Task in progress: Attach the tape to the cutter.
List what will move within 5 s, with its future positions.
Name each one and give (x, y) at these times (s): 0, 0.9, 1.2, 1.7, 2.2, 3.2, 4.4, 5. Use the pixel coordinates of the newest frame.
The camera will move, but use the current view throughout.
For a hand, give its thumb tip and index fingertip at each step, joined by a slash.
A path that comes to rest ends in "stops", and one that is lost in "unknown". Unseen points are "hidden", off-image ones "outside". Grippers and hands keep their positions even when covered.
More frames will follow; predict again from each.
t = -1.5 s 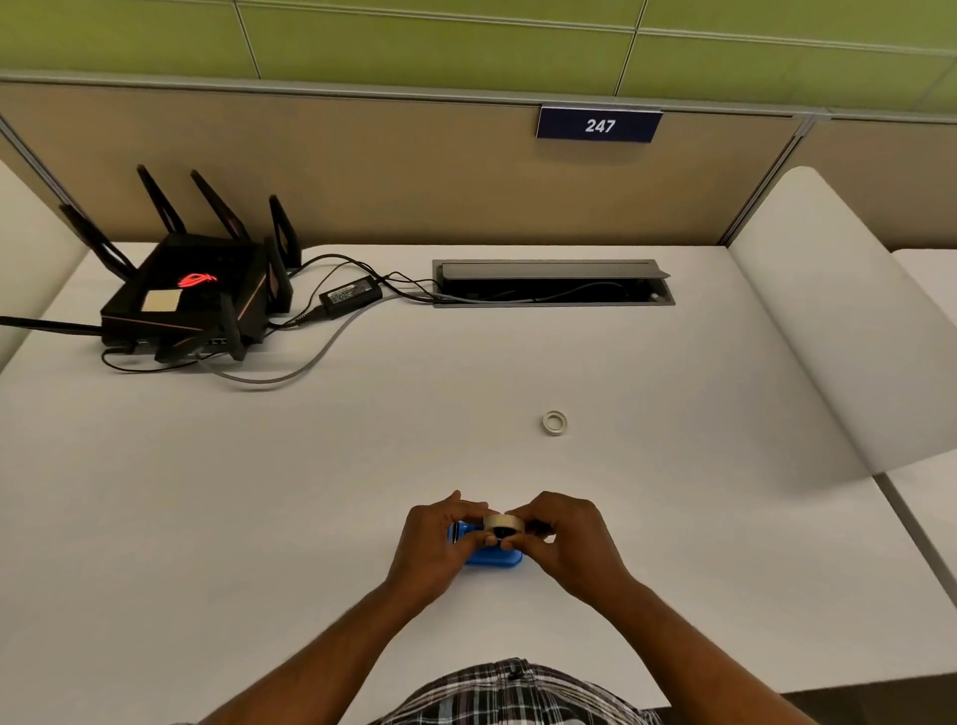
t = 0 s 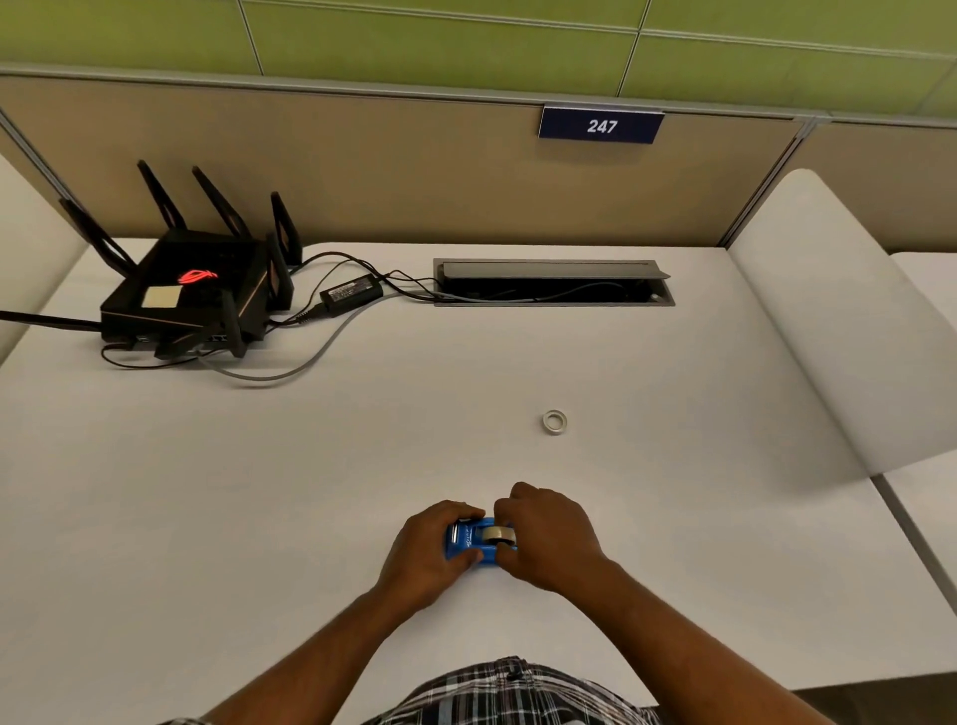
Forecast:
blue tape dispenser: (484, 543) (483, 542) (484, 542) (481, 511) (476, 476) stops
tan tape roll on black hub: (499, 534) (497, 534) (497, 536) (488, 502) (477, 460) (484, 459) stops
left hand: (484, 555)/(481, 514) (482, 557)/(478, 512) (480, 562)/(480, 508) (486, 531)/(470, 491) (507, 503)/(464, 456) (456, 469)/(478, 432) (464, 473)/(478, 428) (485, 505)/(471, 427)
right hand: (495, 542)/(501, 524) (507, 546)/(503, 520) (504, 569)/(520, 517) (507, 523)/(504, 478) (503, 470)/(497, 441) (511, 477)/(506, 459) (482, 469)/(489, 483) (485, 472)/(485, 483)

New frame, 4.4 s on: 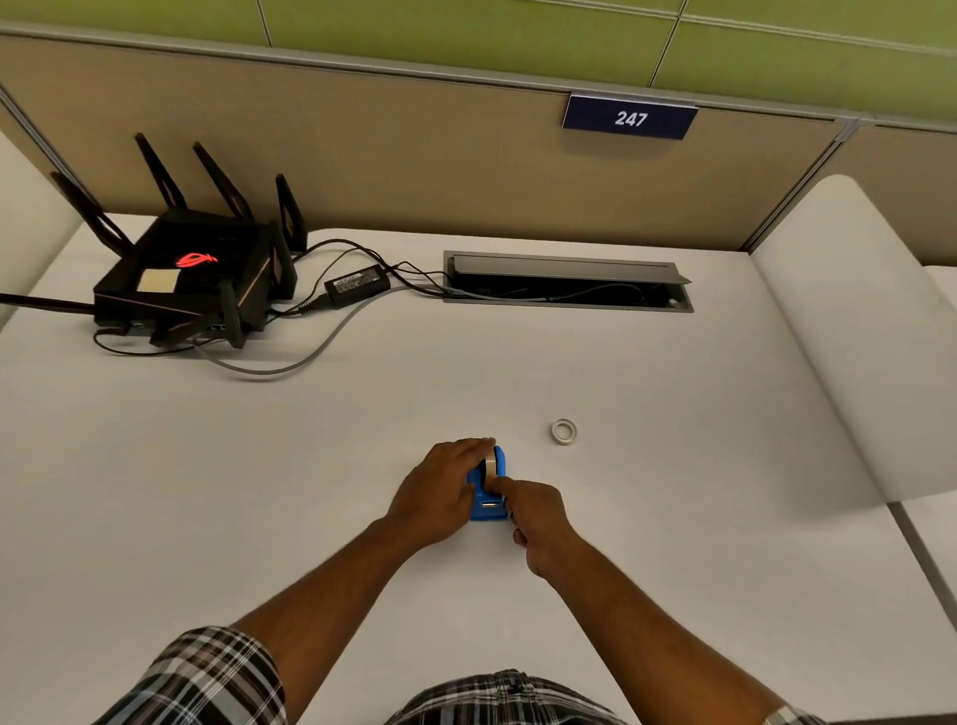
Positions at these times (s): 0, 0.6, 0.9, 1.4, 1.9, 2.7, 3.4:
left hand: (469, 484)/(485, 437) (489, 518)/(477, 436) (490, 514)/(478, 437) (491, 512)/(477, 435) (490, 513)/(475, 437) (452, 501)/(458, 466) (465, 472)/(475, 447)
right hand: (487, 480)/(494, 495) (490, 484)/(490, 496) (496, 492)/(492, 505) (489, 505)/(502, 518) (491, 508)/(492, 527) (523, 496)/(514, 488) (514, 485)/(500, 456)

